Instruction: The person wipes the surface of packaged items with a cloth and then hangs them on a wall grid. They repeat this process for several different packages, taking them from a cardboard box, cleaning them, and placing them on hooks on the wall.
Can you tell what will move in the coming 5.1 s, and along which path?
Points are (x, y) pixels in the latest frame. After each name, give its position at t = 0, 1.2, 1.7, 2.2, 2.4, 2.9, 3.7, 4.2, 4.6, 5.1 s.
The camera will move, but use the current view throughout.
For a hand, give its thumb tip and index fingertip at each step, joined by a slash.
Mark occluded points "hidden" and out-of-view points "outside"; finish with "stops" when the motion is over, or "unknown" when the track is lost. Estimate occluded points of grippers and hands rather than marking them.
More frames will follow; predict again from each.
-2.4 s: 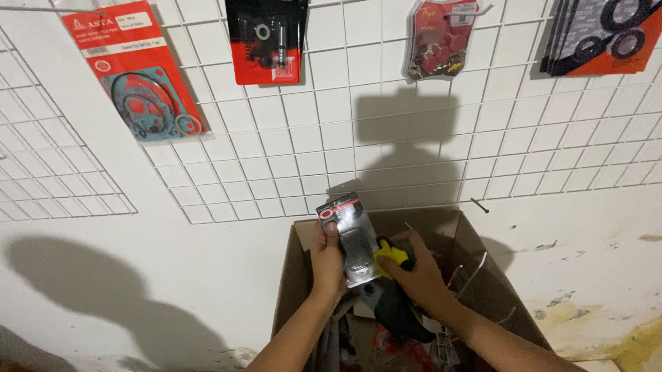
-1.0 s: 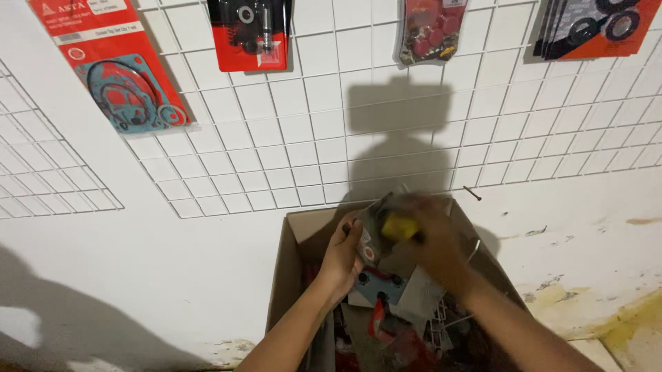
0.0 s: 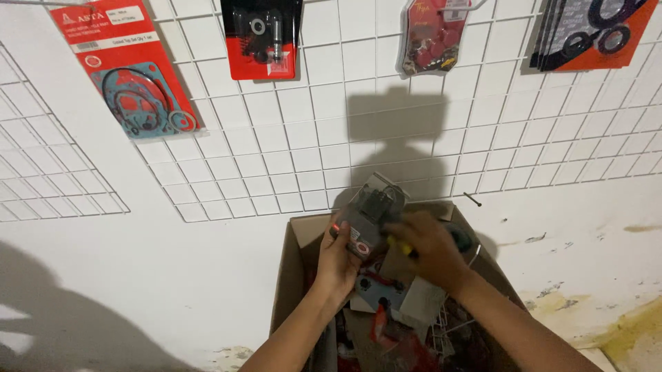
grey blister pack of black springs: (369, 217) (383, 220) (386, 239) (393, 239) (393, 237) (365, 219) (378, 230) (386, 245) (380, 244) (388, 264)
grey and yellow cloth: (405, 243) (439, 211) (407, 226) (423, 229) (428, 233) (411, 246) (439, 214) (414, 228) (393, 262) (393, 250)
left hand: (343, 223)/(344, 208) (353, 227)/(355, 212) (376, 235)/(379, 216) (382, 236)/(387, 218) (373, 231)/(377, 218) (354, 222)/(356, 212) (362, 229)/(366, 221) (379, 226)/(375, 210) (369, 215)/(363, 213) (382, 244)/(380, 219)
right hand: (397, 249)/(385, 225) (428, 211)/(430, 197) (400, 218)/(399, 200) (415, 204)/(418, 194) (423, 199)/(429, 192) (404, 221)/(412, 216) (432, 191)/(446, 189) (401, 213)/(413, 203) (395, 274)/(377, 234) (389, 259)/(378, 229)

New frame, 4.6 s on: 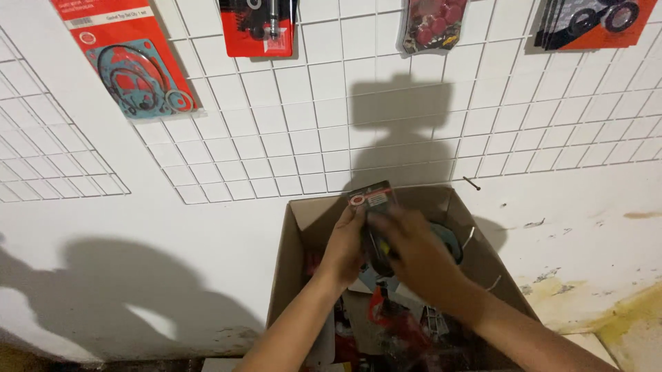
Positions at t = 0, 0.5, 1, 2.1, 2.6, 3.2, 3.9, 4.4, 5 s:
grey blister pack of black springs: (376, 225) (384, 245) (388, 249) (369, 227) (362, 230) (389, 257) (382, 260) (394, 269) (383, 247)
grey and yellow cloth: (389, 244) (389, 231) (400, 222) (419, 243) (431, 239) (410, 222) (395, 239) (404, 226) (406, 226)
left hand: (366, 197)/(360, 196) (378, 226)/(377, 202) (380, 222)/(373, 206) (350, 214)/(359, 201) (339, 210)/(340, 204) (384, 225)/(376, 217) (370, 242)/(382, 227) (384, 241)/(392, 229) (364, 220)/(365, 209)
right hand: (391, 256)/(373, 216) (385, 241)/(375, 211) (399, 232)/(392, 203) (375, 283)/(361, 272) (395, 254)/(389, 239) (402, 224)/(402, 200) (393, 250)/(385, 222) (401, 232)/(395, 207) (396, 231)/(404, 212)

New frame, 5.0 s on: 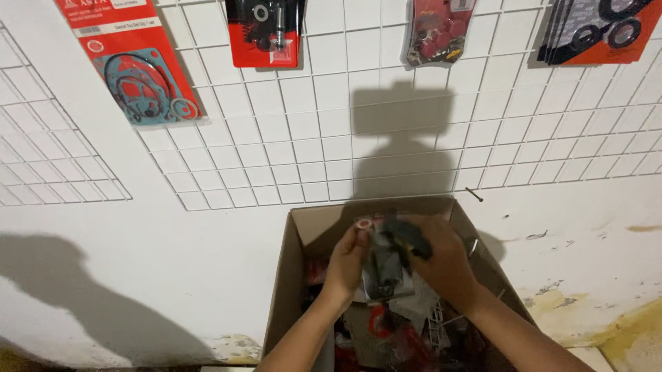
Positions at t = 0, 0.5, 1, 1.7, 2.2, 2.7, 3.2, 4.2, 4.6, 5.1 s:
grey blister pack of black springs: (384, 258) (362, 230) (372, 241) (363, 243) (375, 256) (361, 250) (372, 256) (364, 245) (366, 251) (359, 241)
grey and yellow cloth: (408, 238) (391, 285) (406, 243) (371, 272) (376, 236) (391, 254) (426, 234) (396, 226) (379, 242) (402, 245)
left hand: (365, 231)/(366, 220) (330, 221)/(345, 208) (348, 226)/(362, 211) (316, 222)/(389, 218) (346, 220)/(382, 224) (333, 219)/(359, 217) (346, 218)/(392, 235) (334, 212)/(356, 217) (338, 219)/(372, 214) (323, 212)/(370, 212)
right hand: (397, 242)/(406, 224) (383, 314)/(368, 281) (403, 247)/(398, 218) (385, 306)/(358, 265) (380, 261)/(362, 237) (397, 254)/(378, 229) (421, 225)/(432, 188) (392, 243)/(387, 213) (388, 262)/(368, 232) (391, 261)/(394, 228)

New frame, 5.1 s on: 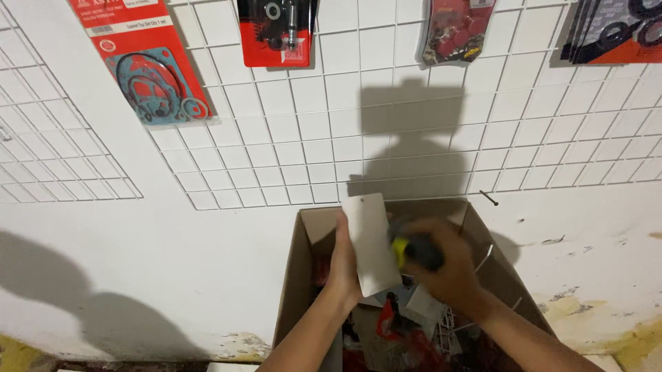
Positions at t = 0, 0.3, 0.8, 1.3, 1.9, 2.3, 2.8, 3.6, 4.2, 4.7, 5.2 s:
grey blister pack of black springs: (371, 244) (378, 252) (369, 243) (354, 230) (338, 232) (381, 230) (531, 125) outside outside outside outside
grey and yellow cloth: (416, 249) (385, 254) (415, 251) (375, 292) (402, 289) hidden hidden hidden hidden hidden hidden
left hand: (335, 214)/(382, 214) (350, 217)/(400, 225) (327, 212)/(378, 210) (318, 217)/(357, 210) (297, 216)/(344, 198) (373, 216)/(370, 195) (488, 167)/(481, 139) outside outside outside outside
right hand: (404, 265)/(408, 232) (381, 279)/(372, 247) (398, 253)/(408, 224) (383, 319)/(360, 279) (383, 298)/(384, 268) (395, 276)/(387, 245) (541, 187)/(565, 145) outside outside outside outside

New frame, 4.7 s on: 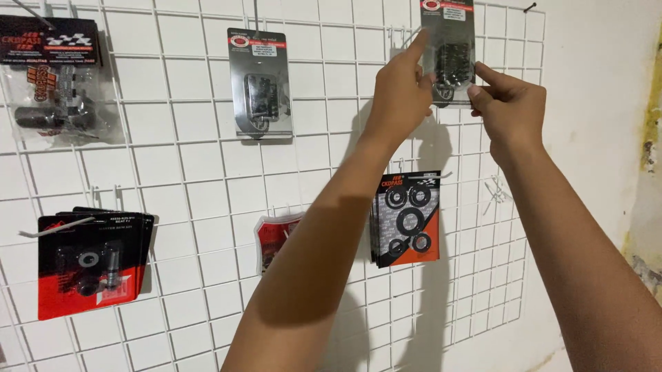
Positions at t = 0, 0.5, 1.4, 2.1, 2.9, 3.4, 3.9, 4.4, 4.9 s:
grey blister pack of black springs: (449, 52) (424, 75) (407, 85) (406, 88) (404, 92) (404, 88) (438, 74) (456, 67) (322, 67)
left hand: (427, 78)/(427, 30) (402, 115)/(405, 70) (394, 136)/(382, 100) outside/(348, 336) (400, 141)/(390, 129) (392, 110)/(378, 110) (411, 100)/(402, 87) (428, 87)/(418, 79) (284, 58)/(282, 46)
right hand: (474, 92)/(478, 70) (447, 108)/(450, 92) (435, 123)/(437, 109) (414, 213)/(407, 216) (423, 113)/(427, 107) (423, 109)/(423, 106) (459, 93)/(454, 75) (486, 71)/(473, 50) (351, 68)/(347, 49)

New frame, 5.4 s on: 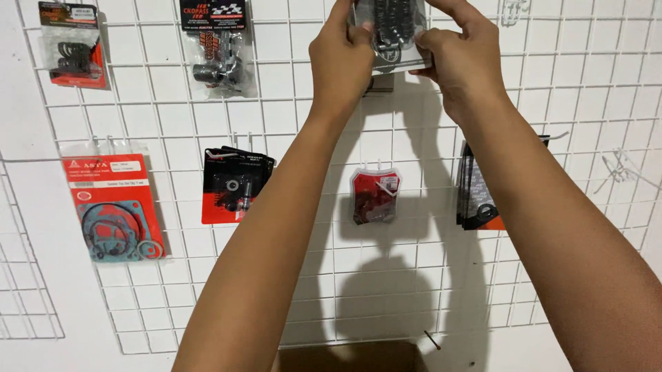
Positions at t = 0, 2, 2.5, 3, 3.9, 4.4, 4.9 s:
grey blister pack of black springs: (393, 26) hidden (376, 92) hidden hidden hidden hidden
grey and yellow cloth: hidden hidden hidden outside outside outside (340, 367)
left hand: (360, 30)/outside (357, 118)/(350, 94) (388, 103)/(382, 74) (371, 295)/(368, 267) outside (298, 367)/(289, 359) outside/(302, 365)

